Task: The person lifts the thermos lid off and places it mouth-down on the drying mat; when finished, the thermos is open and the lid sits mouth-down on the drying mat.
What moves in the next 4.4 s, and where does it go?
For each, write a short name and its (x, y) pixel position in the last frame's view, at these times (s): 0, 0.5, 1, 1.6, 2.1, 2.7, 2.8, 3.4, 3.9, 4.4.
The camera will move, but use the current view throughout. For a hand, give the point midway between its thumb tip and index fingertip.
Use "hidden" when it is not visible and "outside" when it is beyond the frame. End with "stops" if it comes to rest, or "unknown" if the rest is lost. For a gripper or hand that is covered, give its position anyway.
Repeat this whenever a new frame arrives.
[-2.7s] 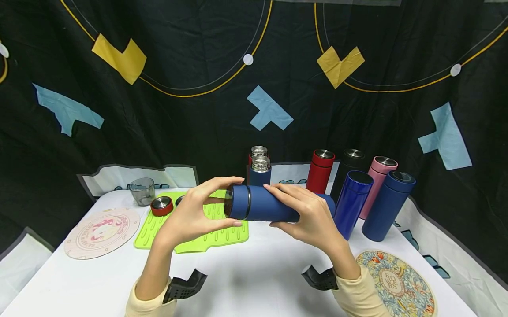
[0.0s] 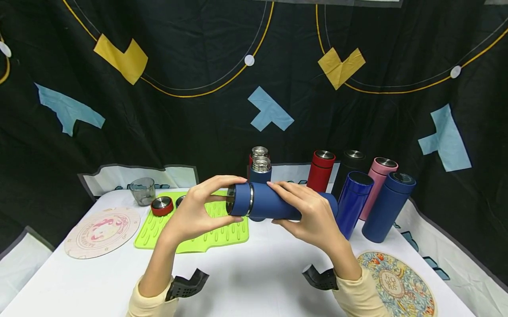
matte navy thermos body: (290, 203) (289, 197) (277, 193) (271, 203) (265, 204) stops
matte navy thermos lid: (239, 199) (229, 189) (220, 191) (213, 193) (210, 193) (210, 198) (210, 199) (211, 201) stops
left hand: (236, 201) (226, 189) (217, 192) (211, 193) (207, 192) (207, 197) (206, 197) (208, 199) (208, 199) (201, 203)
right hand: (265, 204) (270, 199) (267, 196) (263, 198) (258, 198) (259, 197) (259, 197) (258, 197) (258, 197) (261, 199)

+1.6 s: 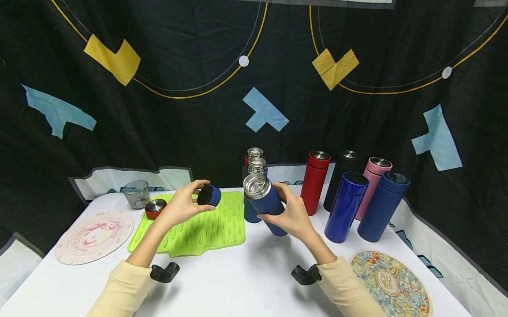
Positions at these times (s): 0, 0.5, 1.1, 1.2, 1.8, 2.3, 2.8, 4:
matte navy thermos lid: (209, 195) (205, 195) (205, 200) (205, 201) (206, 203) stops
left hand: (206, 195) (202, 194) (202, 199) (202, 199) (203, 201) (204, 201) (197, 205) (185, 246)
right hand: (259, 200) (254, 200) (255, 199) (255, 199) (254, 198) (254, 198) (257, 201) (329, 210)

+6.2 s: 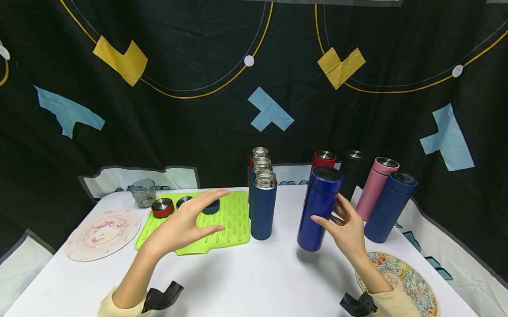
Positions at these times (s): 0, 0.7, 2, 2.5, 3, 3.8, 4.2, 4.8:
glossy blue thermos body: (317, 215) (279, 213) (275, 229) (275, 227) (276, 218) (281, 221) (281, 219) (293, 215)
glossy blue thermos lid: (326, 179) (270, 183) (242, 226) (240, 222) (242, 212) (246, 220) (246, 219) (244, 214)
left hand: (221, 211) (233, 201) (242, 226) (243, 223) (243, 209) (247, 222) (246, 222) (244, 211)
right hand: (317, 203) (275, 205) (261, 227) (260, 226) (264, 219) (271, 223) (270, 221) (269, 218)

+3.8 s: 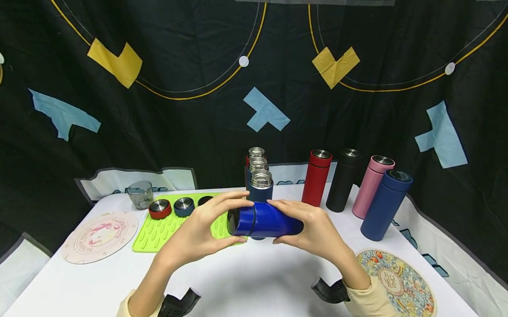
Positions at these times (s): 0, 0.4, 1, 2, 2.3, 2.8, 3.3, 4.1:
glossy blue thermos body: (276, 220) (276, 218) (288, 214) stops
left hand: (242, 221) (241, 221) (239, 211) (239, 213) (237, 210) (241, 217) (238, 212) (236, 212)

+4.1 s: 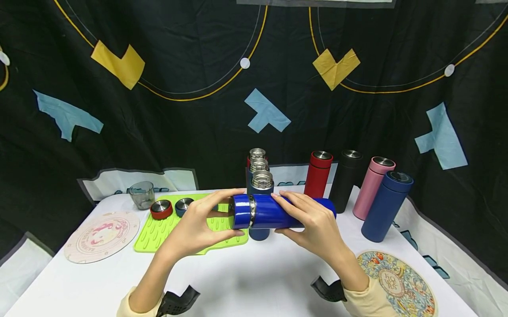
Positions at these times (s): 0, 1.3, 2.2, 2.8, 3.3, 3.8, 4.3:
glossy blue thermos body: (291, 211) (289, 212) (294, 188) (297, 188) (289, 185) (286, 184) (281, 183)
glossy blue thermos lid: (240, 211) (238, 211) (226, 201) (223, 199) (224, 202) (231, 200) (233, 202)
left hand: (237, 212) (237, 210) (224, 200) (221, 199) (222, 201) (227, 199) (229, 202)
right hand: (269, 214) (269, 213) (291, 192) (290, 181) (283, 178) (282, 178) (277, 176)

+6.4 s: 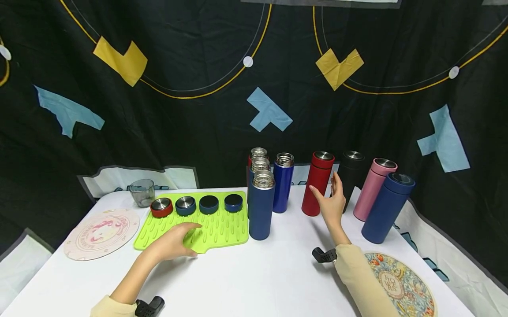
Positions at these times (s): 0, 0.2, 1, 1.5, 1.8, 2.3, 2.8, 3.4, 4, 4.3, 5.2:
red thermos with steel-topped lid: (317, 183) (317, 183) (320, 183) (320, 171) (316, 171) (300, 179) (278, 204) (270, 221) (272, 221) (272, 219) (274, 216)
left hand: (195, 240) (192, 241) (190, 243) (199, 216) (212, 196) (223, 192) (232, 198) (240, 221) (241, 224) (239, 219) (239, 214)
right hand: (316, 178) (312, 180) (314, 180) (314, 172) (307, 175) (295, 189) (275, 212) (268, 226) (271, 224) (269, 222) (271, 219)

